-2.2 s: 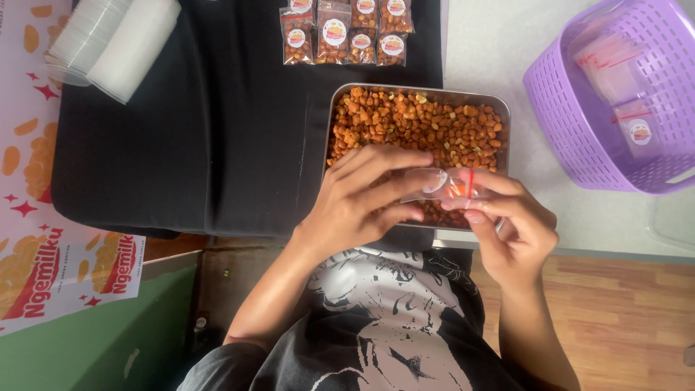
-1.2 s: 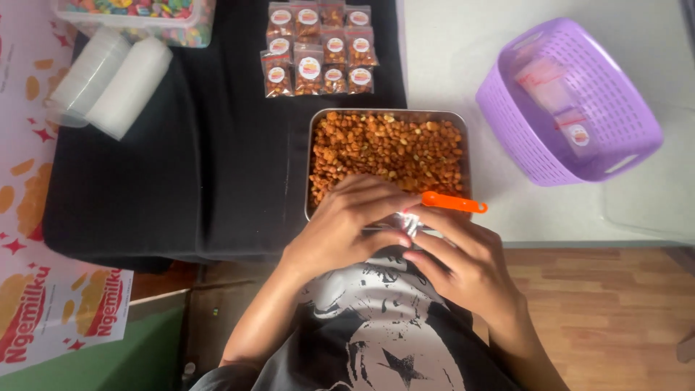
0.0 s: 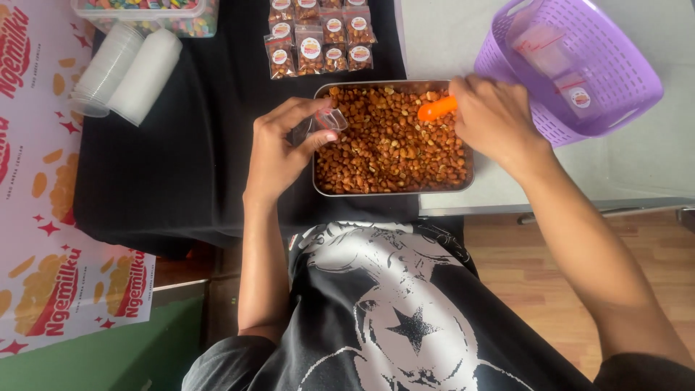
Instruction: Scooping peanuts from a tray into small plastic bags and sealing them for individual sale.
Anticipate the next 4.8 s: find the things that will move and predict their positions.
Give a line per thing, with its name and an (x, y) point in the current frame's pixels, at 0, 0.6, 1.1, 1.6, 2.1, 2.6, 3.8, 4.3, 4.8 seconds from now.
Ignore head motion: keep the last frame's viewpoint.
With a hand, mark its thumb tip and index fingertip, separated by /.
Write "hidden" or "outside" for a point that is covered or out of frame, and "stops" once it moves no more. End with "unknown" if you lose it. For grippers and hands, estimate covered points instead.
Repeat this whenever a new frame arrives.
small clear zip bag: (325, 123) (319, 126) (322, 125) (334, 127) (357, 130) (356, 121) (367, 134) (367, 128) (364, 137)
orange plastic measuring spoon: (443, 106) (405, 116) (390, 115) (398, 106) (382, 116) (371, 113) (384, 108) (383, 106) (379, 111)
left hand: (340, 136)/(332, 102) (334, 135)/(331, 102) (339, 137)/(331, 104) (348, 134)/(339, 102) (374, 143)/(369, 108) (372, 137)/(373, 97) (381, 159)/(390, 123) (374, 145)/(374, 119) (380, 151)/(371, 113)
right hand: (463, 115)/(460, 102) (416, 118)/(416, 113) (388, 117)/(395, 110) (405, 106)/(403, 104) (385, 120)/(382, 113) (386, 104)/(377, 102) (391, 101)/(391, 93) (388, 99)/(395, 91) (385, 103)/(391, 94)

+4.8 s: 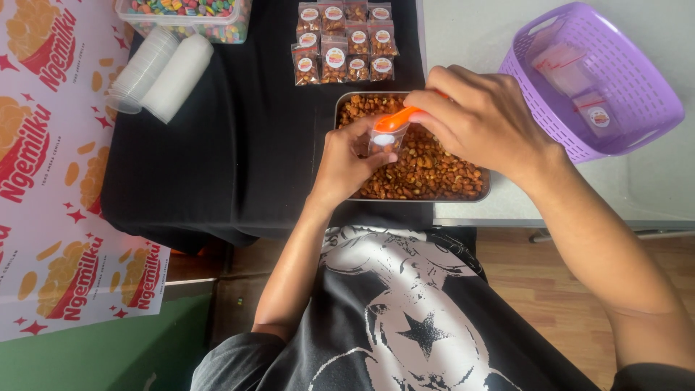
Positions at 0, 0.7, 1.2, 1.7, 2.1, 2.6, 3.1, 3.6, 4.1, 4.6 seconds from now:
small clear zip bag: (384, 142) (321, 109) (324, 116) (341, 117) (367, 134) (380, 148) (382, 146) (379, 138) (387, 113) (435, 143)
orange plastic measuring spoon: (402, 117) (450, 125) (408, 134) (411, 124) (422, 94) (415, 113) (402, 117) (405, 118) (477, 128) (486, 137)
left hand: (399, 157)/(393, 120) (329, 106)/(335, 88) (328, 103)/(343, 96) (325, 104)/(355, 87) (357, 120)/(387, 112) (372, 130)/(399, 145) (380, 123)/(404, 118) (399, 155)/(401, 112) (392, 134)/(392, 101) (437, 165)/(434, 126)
right hand: (408, 109)/(416, 101) (458, 128)/(458, 122) (403, 142)/(407, 133) (414, 128)/(411, 123) (430, 101)/(426, 92) (423, 118)/(416, 106) (407, 117)/(401, 113) (412, 111)/(403, 108) (477, 138)/(475, 124) (441, 144)/(453, 133)

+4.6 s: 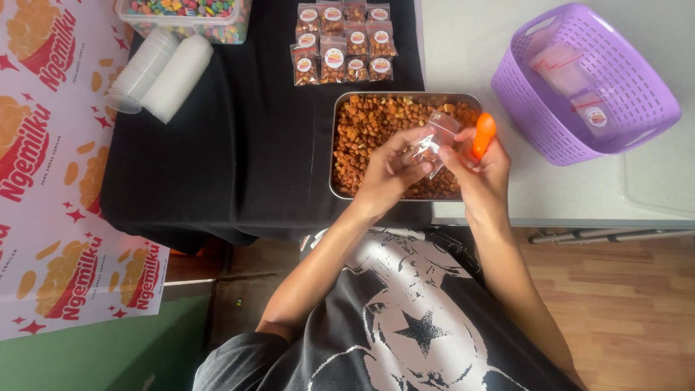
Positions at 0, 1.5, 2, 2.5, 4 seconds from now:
small clear zip bag: (432, 143) (420, 133) (415, 136) (420, 146) (348, 123)
orange plastic measuring spoon: (482, 137) (460, 153) (453, 154) (456, 154) (426, 120)
left hand: (434, 165)/(431, 126) (427, 152)/(422, 135) (428, 160)/(424, 140) (424, 171)/(424, 141) (349, 114)/(366, 107)
right hand: (438, 144)/(450, 134) (425, 154)/(433, 147) (418, 163)/(430, 152) (425, 156)/(432, 147) (429, 125)/(435, 120)

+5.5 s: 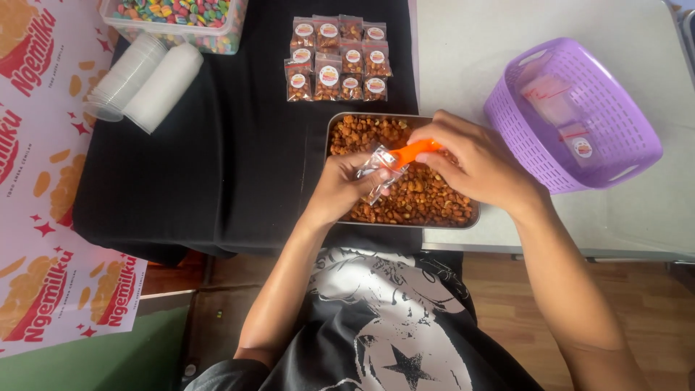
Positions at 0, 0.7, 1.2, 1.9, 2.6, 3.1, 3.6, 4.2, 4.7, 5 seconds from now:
small clear zip bag: (379, 174) (391, 160) (385, 148) (379, 159) (387, 145) (376, 151) (342, 121) (344, 124) (339, 124) (337, 125)
orange plastic measuring spoon: (414, 151) (436, 129) (467, 170) (452, 176) (450, 176) (445, 180) (445, 171) (404, 158) (418, 158) (429, 129)
left hand: (394, 174)/(395, 164) (400, 188)/(402, 150) (396, 177)/(387, 147) (398, 177)/(389, 150) (389, 168)/(386, 145) (381, 165)/(380, 150) (343, 145)/(345, 131) (340, 141)/(341, 125) stops
right hand: (421, 156)/(410, 144) (452, 130)/(443, 117) (470, 175)/(471, 165) (456, 179)/(454, 169) (455, 181)/(453, 170) (448, 186)/(448, 174) (448, 178)/(450, 170) (402, 163)/(405, 157) (421, 163)/(421, 157) (437, 136)/(439, 131)

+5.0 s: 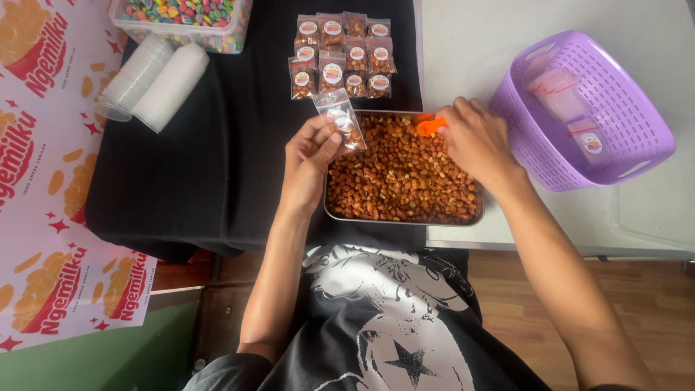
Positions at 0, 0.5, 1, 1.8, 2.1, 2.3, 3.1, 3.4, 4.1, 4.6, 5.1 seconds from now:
small clear zip bag: (340, 122) (343, 129) (341, 128) (383, 151) (383, 153) (385, 154) (387, 156) (385, 154) (387, 158) (355, 139) (343, 126)
orange plastic measuring spoon: (433, 125) (419, 140) (409, 145) (430, 121) (428, 126) (429, 128) (412, 136) (404, 134) (412, 145) (444, 125) (402, 152)
left hand: (339, 134)/(341, 118) (353, 145)/(346, 125) (343, 137)/(343, 122) (385, 179)/(380, 143) (386, 184)/(382, 140) (387, 186)/(383, 137) (384, 186)/(391, 137) (380, 176)/(388, 129) (384, 177)/(392, 135) (364, 154)/(360, 125) (352, 140)/(351, 121)
right hand: (441, 132)/(444, 127) (419, 145)/(423, 139) (411, 150)/(410, 143) (437, 125)/(429, 114) (435, 128)/(424, 117) (435, 132)/(425, 121) (416, 137)/(408, 128) (421, 125)/(408, 123) (422, 140)/(408, 137) (460, 128)/(452, 123) (406, 156)/(406, 150)

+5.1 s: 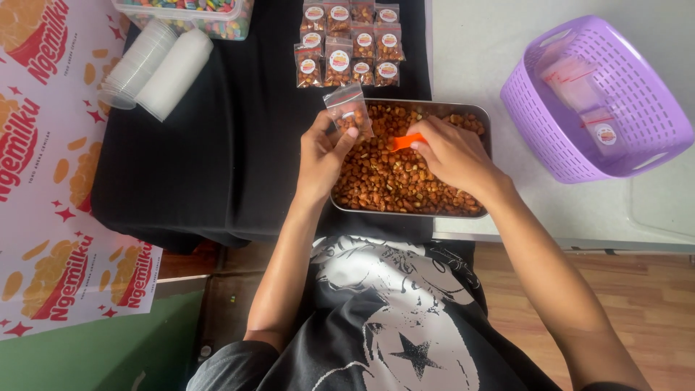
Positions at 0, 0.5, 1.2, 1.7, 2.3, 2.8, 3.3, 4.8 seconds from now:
small clear zip bag: (350, 114) (358, 117) (389, 142) (395, 149) (396, 150) (376, 140) (376, 139) (442, 163)
orange plastic measuring spoon: (409, 141) (411, 139) (440, 117) (423, 127) (421, 120) (481, 184) (473, 204) hidden
left hand: (358, 129)/(358, 109) (358, 128)/(351, 105) (381, 147)/(382, 120) (388, 154)/(395, 123) (399, 170)/(401, 129) (386, 154)/(374, 135) (385, 151)/(378, 130) (439, 190)/(433, 164)
right hand: (413, 145)/(413, 140) (418, 139)/(413, 135) (451, 119)/(437, 110) (430, 132)/(418, 121) (440, 112)/(429, 115) (484, 197)/(483, 177) (483, 218)/(501, 177) (433, 187)/(440, 166)

